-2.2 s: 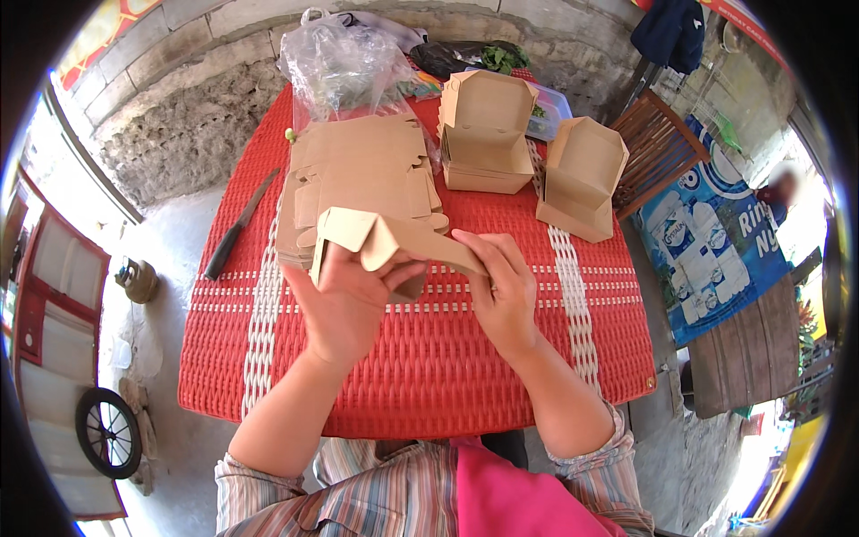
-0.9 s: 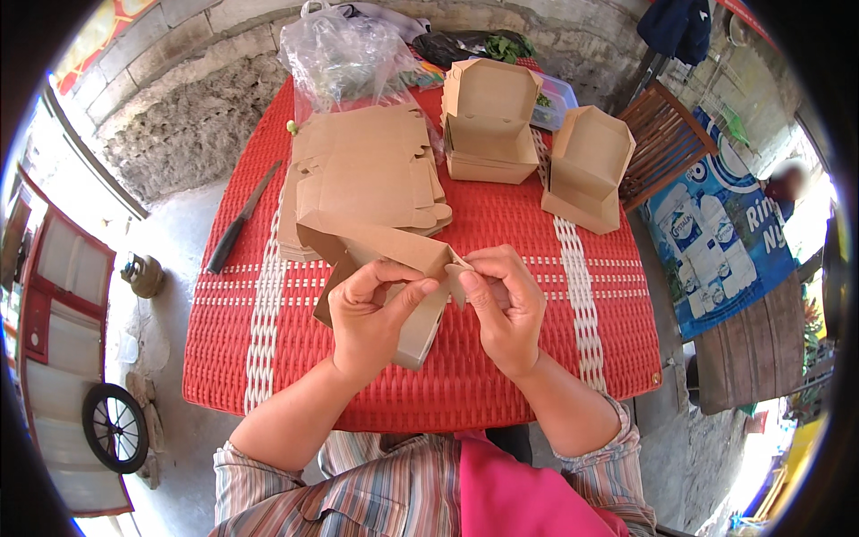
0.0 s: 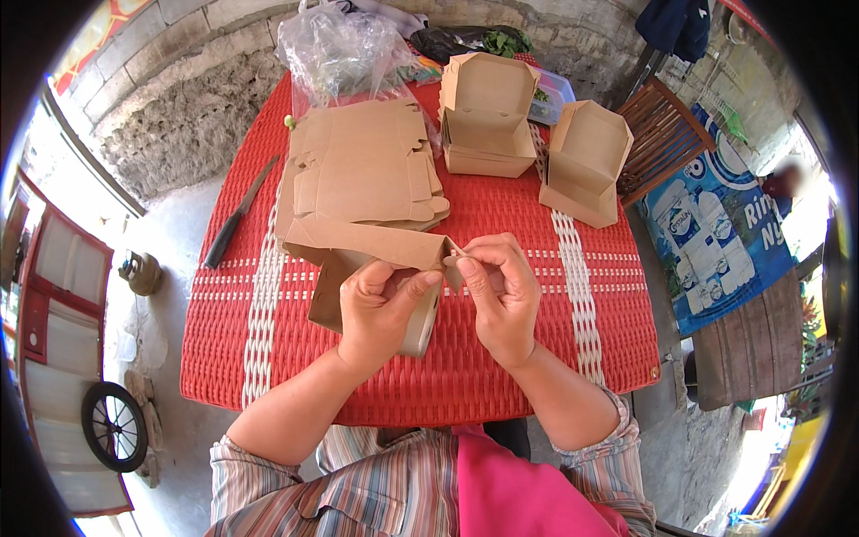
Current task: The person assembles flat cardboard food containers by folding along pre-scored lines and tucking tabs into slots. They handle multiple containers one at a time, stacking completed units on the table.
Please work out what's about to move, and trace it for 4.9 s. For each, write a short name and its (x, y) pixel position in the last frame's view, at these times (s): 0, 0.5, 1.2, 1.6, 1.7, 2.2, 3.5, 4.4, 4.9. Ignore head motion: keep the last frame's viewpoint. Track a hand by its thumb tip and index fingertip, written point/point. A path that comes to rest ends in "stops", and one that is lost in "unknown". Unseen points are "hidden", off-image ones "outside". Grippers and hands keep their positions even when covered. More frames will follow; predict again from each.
brown cardboard food box: (373, 271) (364, 278) (363, 272) (368, 266) (365, 262) (373, 267) (471, 258) (441, 264) (451, 176)
left hand: (436, 276)/(426, 269) (436, 279)/(428, 264) (428, 278)/(422, 261) (429, 274)/(428, 261) (424, 270)/(424, 257) (410, 270)/(421, 258) (419, 281)/(446, 263) (355, 218)/(356, 204) (398, 249)/(403, 223)
right hand: (455, 264)/(462, 263) (446, 271)/(454, 265) (452, 272)/(455, 259) (451, 274)/(453, 263) (449, 270)/(451, 260) (447, 268)/(457, 244) (552, 221)/(569, 186) (519, 203)/(517, 171) (439, 254)/(437, 234)

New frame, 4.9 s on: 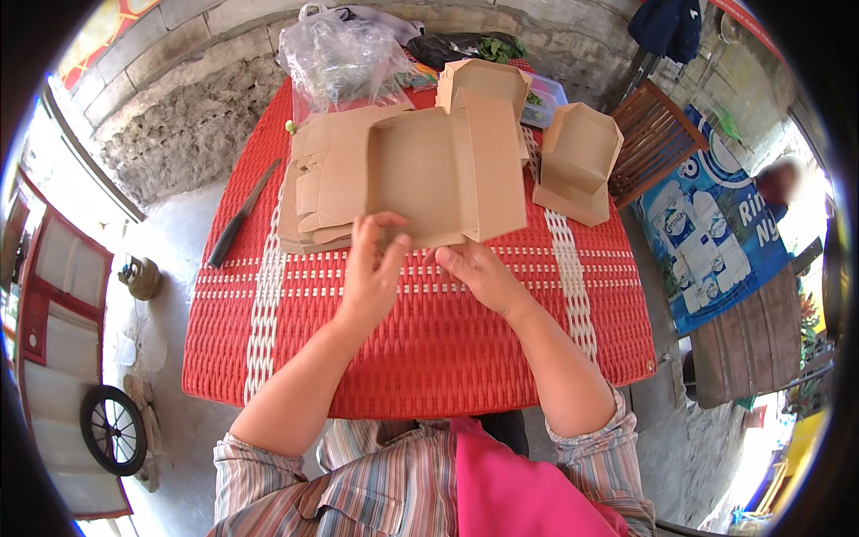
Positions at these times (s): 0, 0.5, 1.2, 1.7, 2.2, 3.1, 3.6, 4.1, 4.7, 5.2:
brown cardboard food box: (446, 177) (458, 192) (397, 214) (347, 221) (347, 232) (345, 245) (348, 250) (340, 235) (334, 240) (330, 245)
left hand: (396, 247)/(400, 223) (427, 265)/(423, 240) (423, 257)/(425, 244) (390, 232)/(390, 219) (409, 230)/(405, 210) (402, 238)/(398, 226) (398, 245)/(394, 229) (396, 238)/(397, 233) (399, 238)/(400, 235) (381, 248)/(397, 237)
right hand: (435, 251)/(433, 234) (481, 225)/(469, 228) (449, 245)/(444, 218) (429, 221)/(425, 210) (428, 234)/(422, 225) (425, 237)/(420, 230) (425, 236)/(419, 226) (424, 240)/(419, 232) stops

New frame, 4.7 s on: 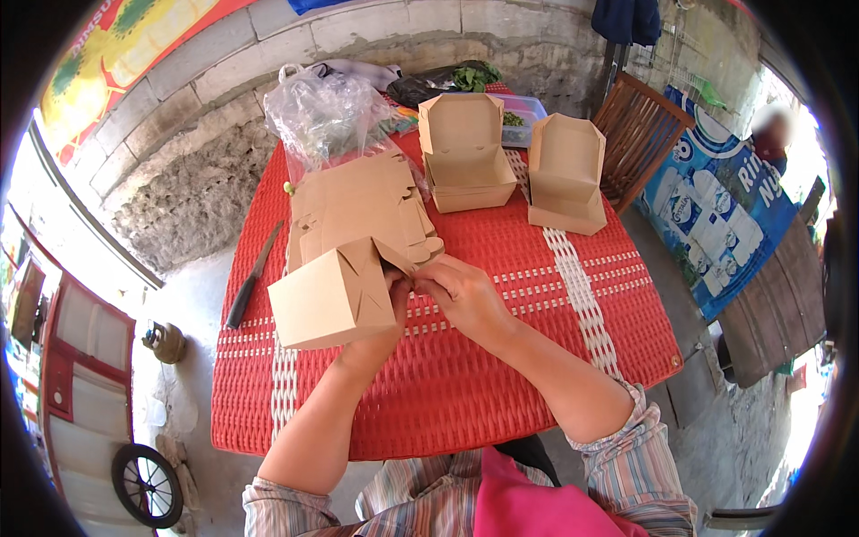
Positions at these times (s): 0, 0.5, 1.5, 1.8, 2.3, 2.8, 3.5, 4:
brown cardboard food box: (340, 293) (337, 299) (373, 273) (385, 264) (419, 268) (447, 369) (434, 297) (426, 305)
left hand: (402, 282)/(402, 279) (387, 294)/(401, 282) (396, 285)/(392, 270) (405, 289)/(403, 272) (335, 308)/(383, 287) (421, 313)/(430, 289) (358, 259)/(370, 233) (351, 262)/(370, 241)
right hand: (421, 283)/(417, 275) (421, 286)/(416, 276) (450, 257)/(453, 240) (458, 248)/(464, 239) (471, 238)/(469, 233) (421, 292)/(431, 290) (480, 217)/(451, 210) (473, 221)/(437, 233)

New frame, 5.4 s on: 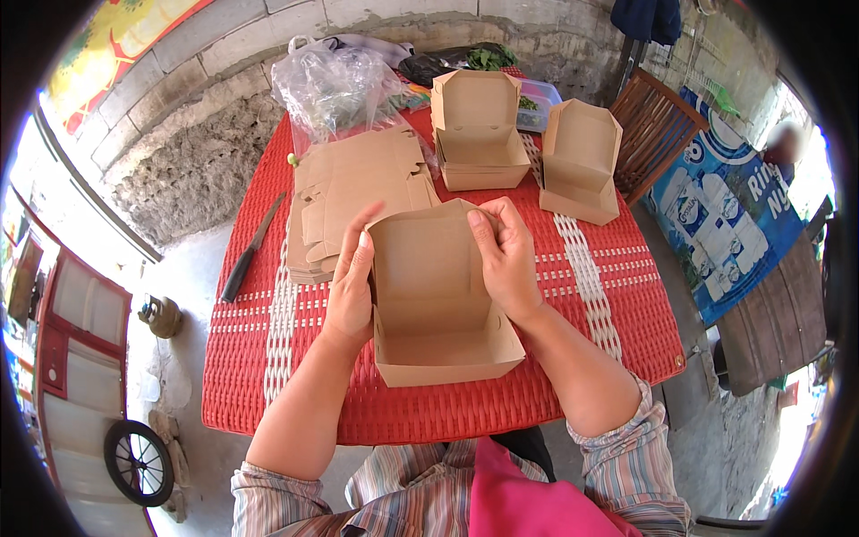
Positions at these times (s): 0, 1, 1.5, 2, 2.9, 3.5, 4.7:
brown cardboard food box: (438, 295) (434, 299) (429, 310) (428, 314) (427, 298) (462, 238) (423, 282)
left hand: (365, 232)/(388, 208) (370, 234)/(385, 248) (364, 235)/(368, 273) (371, 243)/(368, 278) (344, 224)/(371, 240) (409, 293)/(406, 216) (388, 267)/(371, 212)
right hand: (470, 214)/(473, 224) (465, 222)/(466, 234) (454, 231)/(452, 239) (450, 237)/(448, 240) (472, 214)/(475, 227) (537, 182)/(532, 182) (446, 261)/(433, 237)

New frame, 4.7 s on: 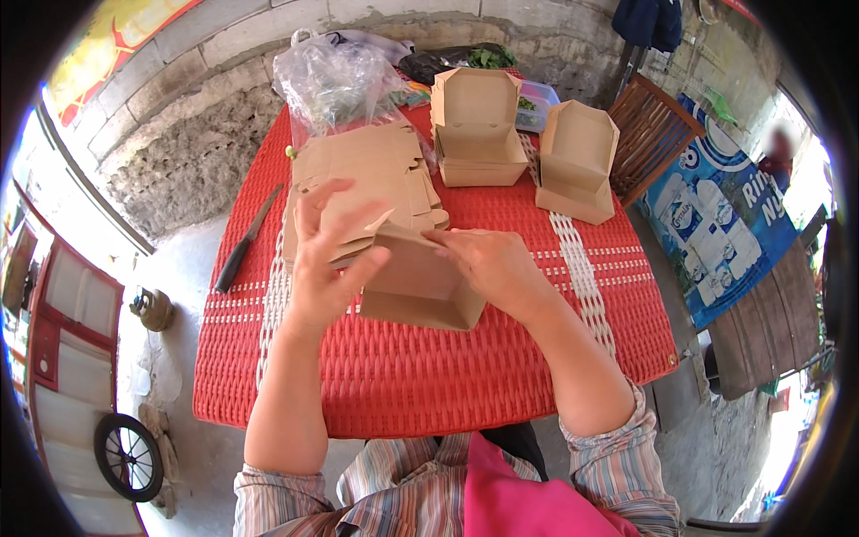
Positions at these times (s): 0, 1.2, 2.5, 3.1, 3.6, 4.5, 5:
brown cardboard food box: (419, 275) (416, 232) (360, 133) (376, 157) (387, 142) (412, 143) (406, 147)
brown cardboard food box: (577, 162) (575, 158) (384, 220) (385, 243) (401, 221) (402, 238) (411, 230)
left hand: (385, 257)/(369, 202) (361, 226)/(369, 209) (316, 213)/(349, 201) (309, 212)/(328, 199) (369, 223)/(356, 206) (355, 218)/(366, 211) (368, 219)/(359, 215)
right hand: (442, 254)/(429, 231) (569, 196)/(573, 170) (412, 297)/(394, 288) (408, 312)/(388, 302) (409, 304)/(385, 294) (469, 208)/(472, 180) (445, 228)/(465, 180)

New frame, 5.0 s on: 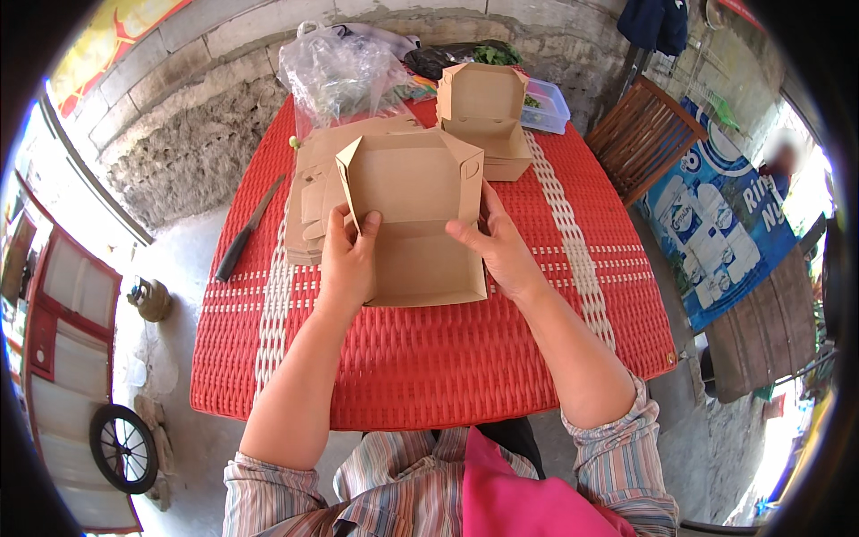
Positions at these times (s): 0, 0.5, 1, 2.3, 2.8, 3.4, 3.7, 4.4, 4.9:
brown cardboard food box: (413, 140) (419, 138) (422, 138) (558, 191) stops
brown cardboard food box: (416, 222) (422, 221) (428, 222) (575, 158) (605, 176) stops
flat cardboard box blank: (319, 181) (319, 181) (319, 181) (361, 172) (366, 165) (448, 309) (465, 319) (594, 241) (540, 265)
flat cardboard box blank: hidden hidden hidden hidden hidden hidden (463, 392) (312, 295) (369, 168)
left hand: (374, 209)/(365, 206) (376, 209)/(391, 220) (377, 211)/(381, 202) (370, 224)/(367, 210) (366, 211)/(368, 204) (440, 390)/(447, 377) (433, 384)/(423, 365) (249, 356)/(253, 337) (321, 217)/(349, 190)
right hand: (451, 219)/(471, 174) (455, 224)/(470, 174) (461, 210)/(470, 175) (601, 187)/(601, 191) (595, 180)/(613, 155) (495, 381)/(486, 363) (532, 355)/(526, 341) (603, 328)/(602, 319) (594, 334)/(592, 320)

